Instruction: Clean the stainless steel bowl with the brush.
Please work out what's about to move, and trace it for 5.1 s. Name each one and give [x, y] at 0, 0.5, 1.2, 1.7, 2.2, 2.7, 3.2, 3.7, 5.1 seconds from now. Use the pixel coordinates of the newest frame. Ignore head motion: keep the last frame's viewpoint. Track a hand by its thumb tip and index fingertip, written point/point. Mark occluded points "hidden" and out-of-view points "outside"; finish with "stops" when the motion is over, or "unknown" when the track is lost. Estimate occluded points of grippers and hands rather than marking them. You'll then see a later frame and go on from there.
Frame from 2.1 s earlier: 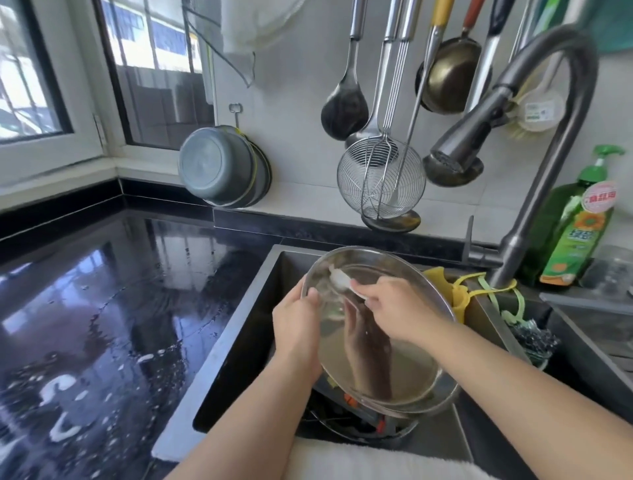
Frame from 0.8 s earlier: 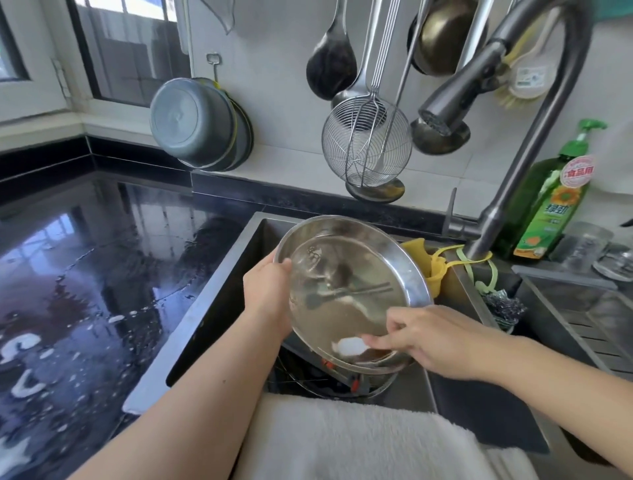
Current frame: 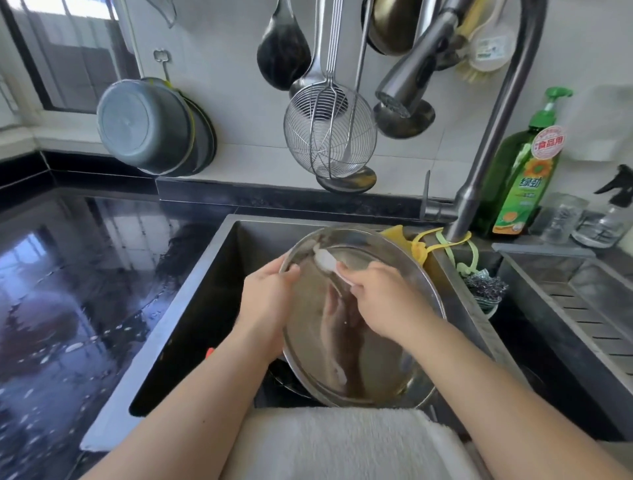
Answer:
shallow stainless steel bowl: [362, 319] [358, 315] [358, 310] [344, 298] [351, 297] [348, 298] [362, 302] [362, 306] [344, 290]
small white scrub brush: [331, 265] [356, 255] [340, 250] [376, 254] [335, 267] [359, 257] [307, 270] [330, 255] [384, 249]
left hand: [296, 272]/[311, 250] [292, 269]/[307, 244] [291, 265]/[304, 241] [284, 259]/[293, 233] [283, 263]/[295, 238] [282, 262]/[294, 238] [292, 265]/[310, 246] [291, 260]/[307, 243] [277, 255]/[291, 244]
right hand: [357, 280]/[336, 254] [374, 278]/[361, 247] [362, 274]/[351, 244] [387, 278]/[379, 256] [360, 279]/[340, 261] [383, 277]/[365, 255] [332, 287]/[311, 261] [352, 275]/[334, 250] [405, 268]/[401, 286]

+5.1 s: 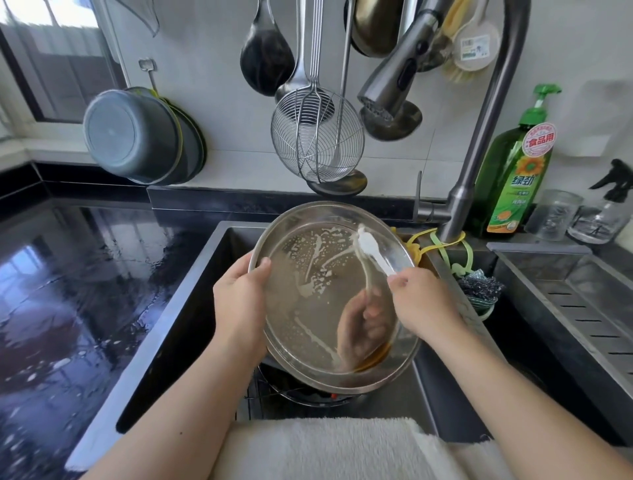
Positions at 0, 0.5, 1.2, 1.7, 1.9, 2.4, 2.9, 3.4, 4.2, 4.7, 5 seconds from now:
shallow stainless steel bowl: [335, 297] [328, 290] [322, 288] [306, 284] [311, 286] [322, 293] [309, 289] [305, 291] [312, 294] [304, 290] [314, 291]
small white scrub brush: [376, 253] [321, 301] [346, 279] [316, 340] [357, 325] [373, 334] [339, 352] [326, 313] [334, 305] [357, 332] [375, 302]
left hand: [266, 264]/[281, 251] [261, 262]/[273, 249] [257, 261]/[268, 251] [238, 265]/[244, 256] [251, 259]/[262, 251] [263, 258]/[275, 242] [249, 260]/[256, 249] [241, 272]/[249, 257] [254, 266]/[263, 246] [245, 267]/[254, 248] [254, 265]/[264, 247]
right hand: [398, 272]/[395, 290] [351, 318]/[357, 337] [378, 292]/[388, 318] [352, 335]/[349, 341] [387, 316]/[383, 328] [399, 319]/[402, 322] [374, 349]/[382, 363] [352, 321]/[331, 303] [363, 318]/[341, 301] [390, 346]/[369, 335] [405, 324]/[390, 315]

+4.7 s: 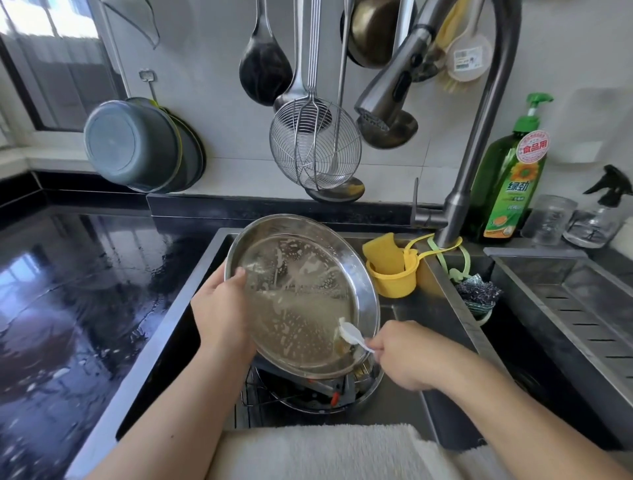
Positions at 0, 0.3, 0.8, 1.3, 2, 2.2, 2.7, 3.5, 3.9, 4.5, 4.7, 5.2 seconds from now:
shallow stainless steel bowl: [303, 296] [313, 297] [300, 295] [309, 290] [305, 293] [306, 287] [307, 289] [314, 314] [303, 308] [306, 303] [303, 290] [306, 286]
small white scrub brush: [356, 337] [373, 307] [343, 338] [372, 318] [316, 368] [320, 362] [324, 363] [377, 266] [377, 323] [376, 351] [384, 294] [330, 362]
left hand: [245, 274]/[253, 255] [253, 272]/[263, 254] [243, 271]/[248, 254] [253, 268]/[260, 241] [261, 264]/[262, 239] [254, 261]/[255, 236] [255, 263]/[255, 237] [265, 268]/[272, 243] [254, 270]/[256, 241] [251, 265]/[253, 239] [244, 263]/[243, 235] [248, 264]/[246, 236]
right hand: [389, 351]/[368, 341] [404, 329]/[388, 320] [373, 352]/[354, 346] [406, 334]/[386, 329] [348, 371]/[330, 375] [352, 364]/[334, 363] [358, 367]/[340, 362] [417, 259]/[410, 261] [412, 317]/[396, 321] [401, 346]/[389, 347] [424, 295]/[407, 297] [360, 355]/[356, 363]

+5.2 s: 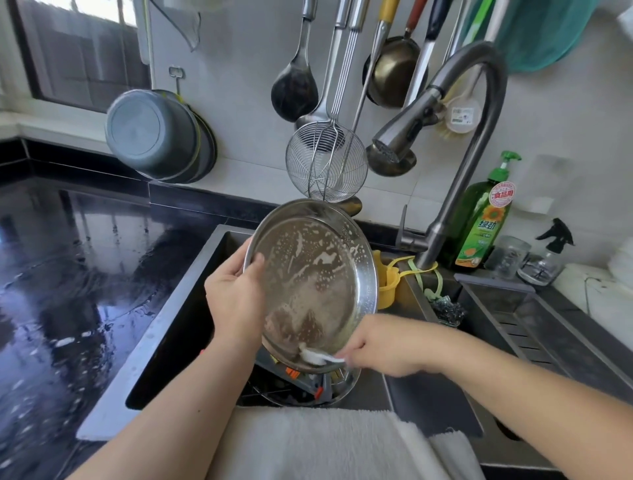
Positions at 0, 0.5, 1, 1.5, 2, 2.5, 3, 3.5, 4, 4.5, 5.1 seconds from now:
shallow stainless steel bowl: [312, 285] [310, 276] [317, 286] [321, 276] [333, 294] [347, 308] [354, 323] [354, 318] [346, 331] [345, 339] [347, 334]
small white scrub brush: [322, 356] [360, 336] [331, 359] [289, 340] [267, 285] [281, 271] [280, 269] [300, 269] [303, 270] [315, 266] [369, 258]
left hand: [261, 259]/[264, 234] [257, 258]/[259, 234] [266, 260]/[267, 238] [260, 258]/[266, 240] [263, 259]/[283, 254] [277, 302]/[296, 261] [284, 307]/[305, 282] [281, 305]/[307, 271] [287, 313]/[318, 259] [289, 318]/[324, 263] [291, 313]/[319, 263]
right hand: [351, 352]/[344, 360] [386, 347]/[376, 351] [360, 365]/[361, 391] [314, 348]/[313, 364] [286, 298]/[276, 313] [308, 290]/[292, 267] [308, 290]/[293, 268] [316, 291]/[305, 269] [313, 271]/[332, 283] [333, 247]/[356, 254] [383, 271]/[368, 258]

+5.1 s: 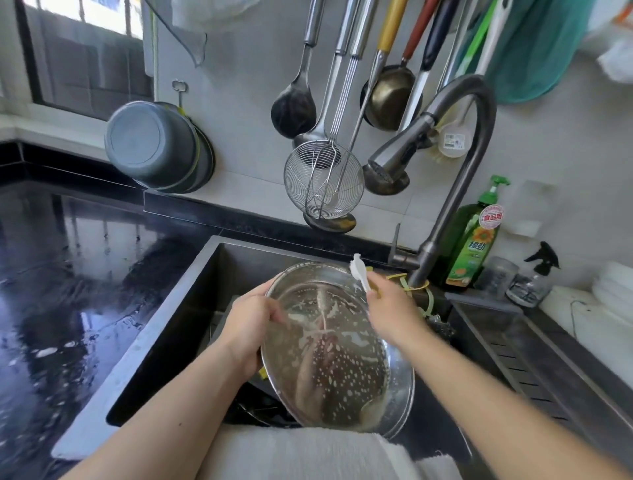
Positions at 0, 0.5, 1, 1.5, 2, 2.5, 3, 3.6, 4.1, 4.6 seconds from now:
shallow stainless steel bowl: [337, 351] [329, 350] [317, 350] [317, 347] [318, 347] [316, 347] [318, 345] [312, 334] [313, 334] [306, 317]
small white scrub brush: [361, 274] [323, 268] [352, 300] [358, 316] [362, 305] [366, 302] [366, 318] [366, 347] [376, 359] [354, 367]
left hand: [281, 328]/[311, 279] [277, 327]/[307, 277] [274, 324]/[304, 276] [275, 312]/[300, 272] [274, 316]/[299, 278] [270, 307]/[292, 276] [272, 303]/[293, 275] [263, 294]/[279, 267] [267, 292]/[282, 263] [261, 285]/[273, 257]
right hand: [375, 288]/[360, 274] [333, 294]/[325, 269] [400, 296]/[358, 283] [399, 306]/[367, 306] [403, 297]/[364, 298] [408, 294]/[371, 294] [404, 301]/[391, 306] [413, 334]/[390, 344] [414, 337]/[399, 344] [382, 368]/[369, 369]

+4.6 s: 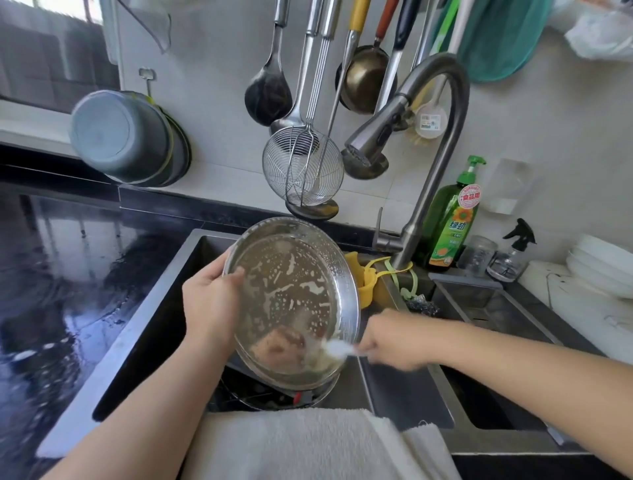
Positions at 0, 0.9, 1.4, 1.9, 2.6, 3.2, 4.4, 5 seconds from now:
shallow stainless steel bowl: [292, 303] [282, 287] [289, 284] [283, 269] [279, 271] [291, 290] [321, 335] [313, 332]
small white scrub brush: [342, 349] [337, 306] [326, 347] [299, 349] [285, 346] [367, 268] [262, 305] [341, 267]
left hand: [245, 274]/[255, 245] [233, 270]/[235, 237] [235, 265]/[236, 238] [221, 257]/[223, 233] [212, 267]/[214, 241] [229, 266]/[235, 246] [248, 263]/[286, 276] [249, 320]/[277, 266]
right hand: [369, 348]/[357, 350] [367, 324]/[357, 325] [351, 357]/[344, 359] [321, 354]/[304, 351] [312, 376]/[289, 342] [404, 276]/[377, 259] [280, 325]/[260, 300] [362, 284]/[346, 268]

